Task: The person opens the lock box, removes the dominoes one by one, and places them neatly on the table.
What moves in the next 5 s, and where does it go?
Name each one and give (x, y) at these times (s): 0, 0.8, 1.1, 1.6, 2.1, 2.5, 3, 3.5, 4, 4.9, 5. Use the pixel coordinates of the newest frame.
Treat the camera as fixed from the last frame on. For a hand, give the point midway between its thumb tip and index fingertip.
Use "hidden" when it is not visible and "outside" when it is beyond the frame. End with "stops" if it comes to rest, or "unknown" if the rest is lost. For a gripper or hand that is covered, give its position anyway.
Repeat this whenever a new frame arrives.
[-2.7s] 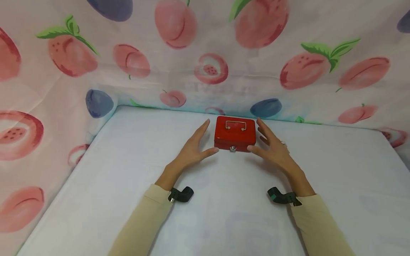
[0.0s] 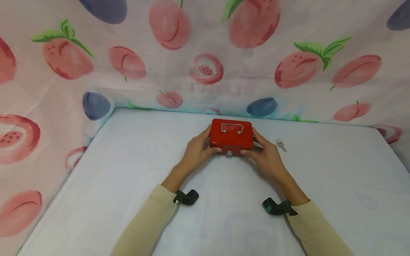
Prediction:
red metal lock box: (231, 137) (230, 143) (231, 146) (230, 150) (229, 154) (230, 156) stops
right hand: (247, 139) (248, 146) (248, 149) (248, 153) (248, 157) (247, 159) unknown

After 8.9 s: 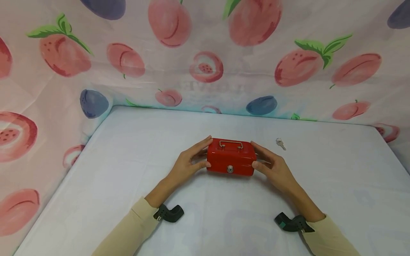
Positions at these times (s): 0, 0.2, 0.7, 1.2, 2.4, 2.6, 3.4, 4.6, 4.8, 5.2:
red metal lock box: (231, 157) (231, 157) (232, 156) (232, 156) (233, 154) (232, 154) (233, 153) (233, 147) stops
left hand: (212, 153) (212, 153) (213, 156) (214, 156) (215, 153) (216, 152) (216, 151) (217, 145) stops

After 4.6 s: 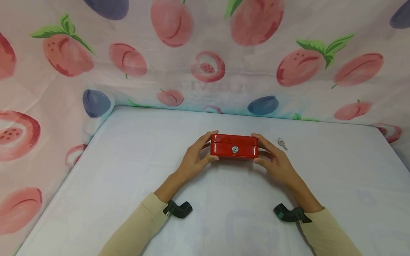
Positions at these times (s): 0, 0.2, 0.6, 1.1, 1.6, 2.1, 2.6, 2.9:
right hand: (253, 147) (253, 148) (253, 147) (253, 146) (267, 140) (288, 137) (285, 143) (285, 144)

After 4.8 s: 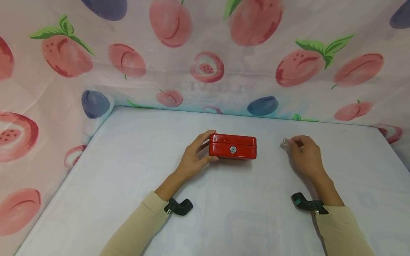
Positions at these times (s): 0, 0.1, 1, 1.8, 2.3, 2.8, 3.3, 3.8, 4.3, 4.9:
small silver key on a ring: (285, 142) (287, 140) (285, 138) (285, 139) (289, 134) (291, 135) (286, 130) (282, 130) (277, 134) (268, 139)
right hand: (291, 142) (293, 140) (296, 136) (285, 138) (289, 133) (293, 128) (287, 131) (283, 130) (277, 134) (270, 137)

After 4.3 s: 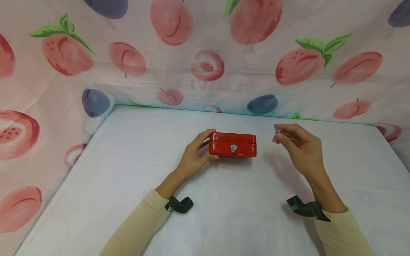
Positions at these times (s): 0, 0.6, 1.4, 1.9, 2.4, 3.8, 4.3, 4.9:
small silver key on a ring: (277, 132) (268, 136) (256, 142) (245, 145) (237, 148) (235, 147) stops
right hand: (277, 132) (270, 135) (257, 142) (246, 144) (239, 150) (237, 147) stops

